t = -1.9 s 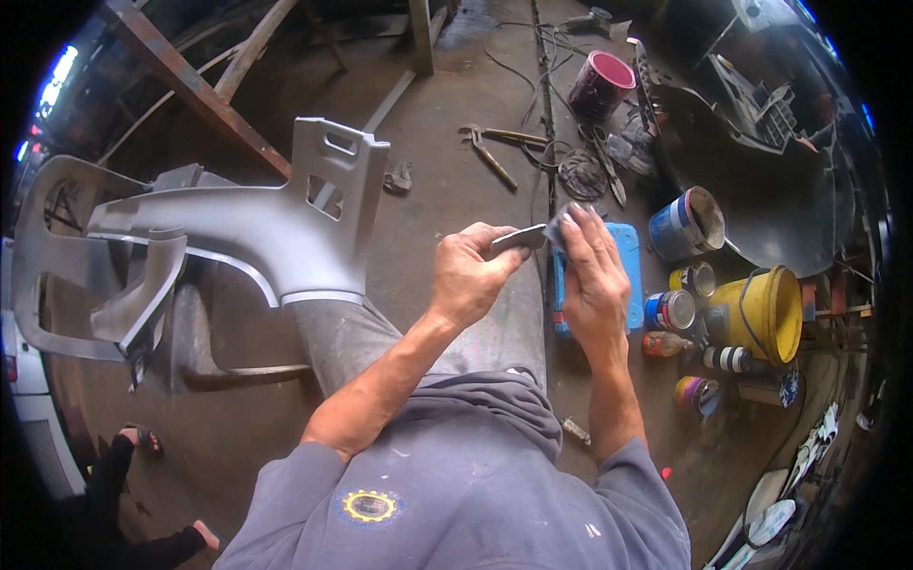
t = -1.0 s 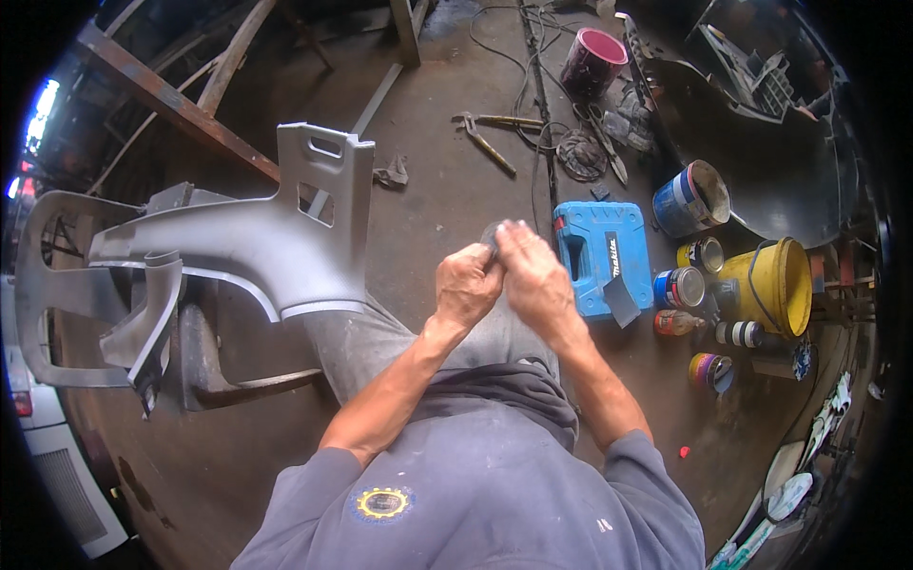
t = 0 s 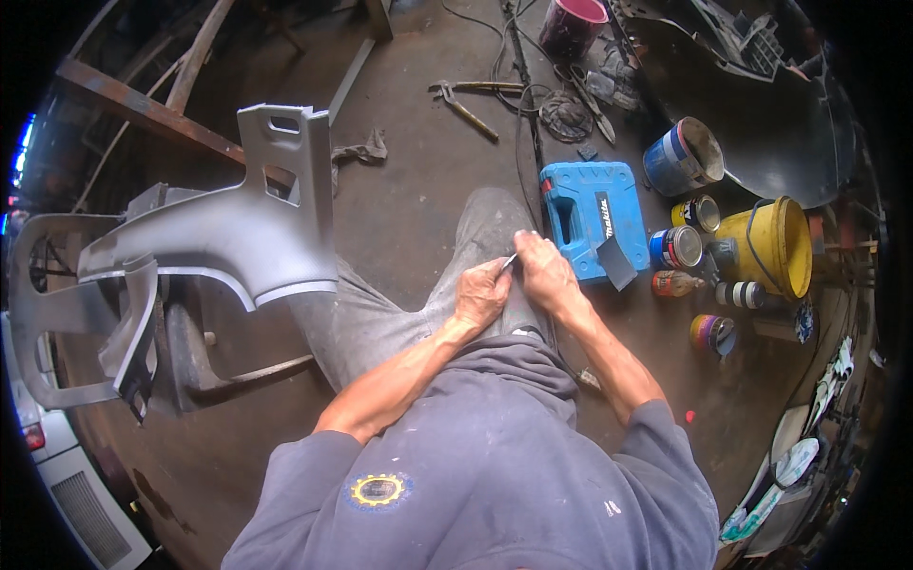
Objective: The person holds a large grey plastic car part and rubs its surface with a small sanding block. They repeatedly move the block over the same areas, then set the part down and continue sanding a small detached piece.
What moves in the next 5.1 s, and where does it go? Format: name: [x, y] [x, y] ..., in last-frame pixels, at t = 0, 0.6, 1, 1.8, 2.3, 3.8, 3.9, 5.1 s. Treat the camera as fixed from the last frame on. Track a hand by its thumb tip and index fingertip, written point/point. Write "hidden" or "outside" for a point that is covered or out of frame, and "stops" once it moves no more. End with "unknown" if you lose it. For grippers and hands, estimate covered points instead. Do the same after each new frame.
small dark grey plastic cover piece: [509, 262] hidden hidden [501, 268] [507, 262] [500, 242] stops
left hand: [508, 272]/[507, 268] [503, 275]/[504, 273] [503, 274]/[502, 272] [504, 274]/[499, 273] [506, 268]/[505, 262] [505, 252]/[512, 250] [503, 249]/[511, 251] [493, 246]/[498, 247]
right hand: [524, 262]/[517, 236] [509, 272]/[496, 244] [505, 277]/[493, 248] [514, 273]/[503, 246] [526, 261]/[516, 234] [537, 246]/[522, 211] [534, 248]/[519, 213] [521, 238]/[505, 210]

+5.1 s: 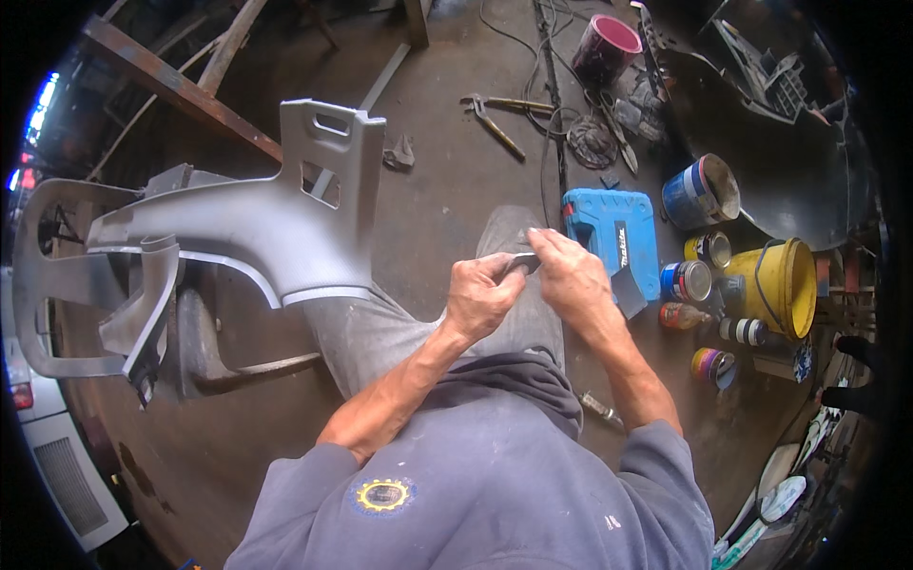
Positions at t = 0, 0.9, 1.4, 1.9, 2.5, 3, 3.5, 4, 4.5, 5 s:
small dark grey plastic cover piece: [522, 262] [516, 250] [516, 249] [525, 262] [497, 261] [505, 245] [500, 251] [511, 254] [500, 260] [505, 248]
folded grey sandpaper piece: hidden hidden hidden [530, 235] hidden hidden hidden hidden hidden [512, 229]
left hand: [517, 266]/[521, 268] [515, 255]/[521, 249] [513, 260]/[522, 247] [518, 258]/[526, 250] [517, 253]/[517, 249] [518, 248]/[521, 239] [513, 249]/[515, 245] [508, 257]/[511, 250] [504, 254]/[503, 255] [507, 249]/[511, 237]
right hand: [545, 261]/[532, 233] [530, 254]/[521, 219] [536, 259]/[523, 217] [557, 252]/[543, 219] [540, 254]/[523, 220] [553, 247]/[535, 207] [530, 260]/[523, 219] [547, 261]/[531, 218] [519, 264]/[510, 228] [541, 259]/[525, 212]

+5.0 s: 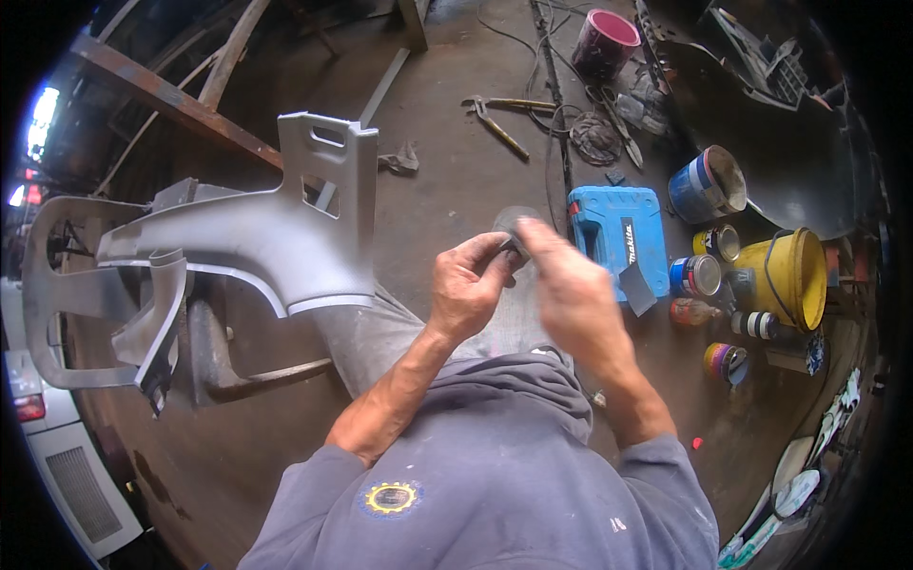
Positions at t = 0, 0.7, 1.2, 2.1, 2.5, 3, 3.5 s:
small dark grey plastic cover piece: [511, 251] [504, 221] [509, 246] [496, 219] [508, 223] [503, 209] [518, 231]
folded grey sandpaper piece: [516, 231] [523, 202] [506, 227] [546, 271] [557, 213] [536, 261] [527, 207]
left hand: [512, 251]/[516, 239] [504, 226]/[507, 211] [514, 232]/[523, 228] [499, 218]/[504, 214] [512, 223]/[511, 206] [507, 209]/[508, 191] [529, 226]/[535, 212]
right hand: [547, 261]/[529, 214] [543, 245]/[526, 200] [522, 252]/[512, 214] [551, 281]/[548, 243] [553, 237]/[553, 189] [546, 268]/[551, 226] [540, 235]/[539, 195]

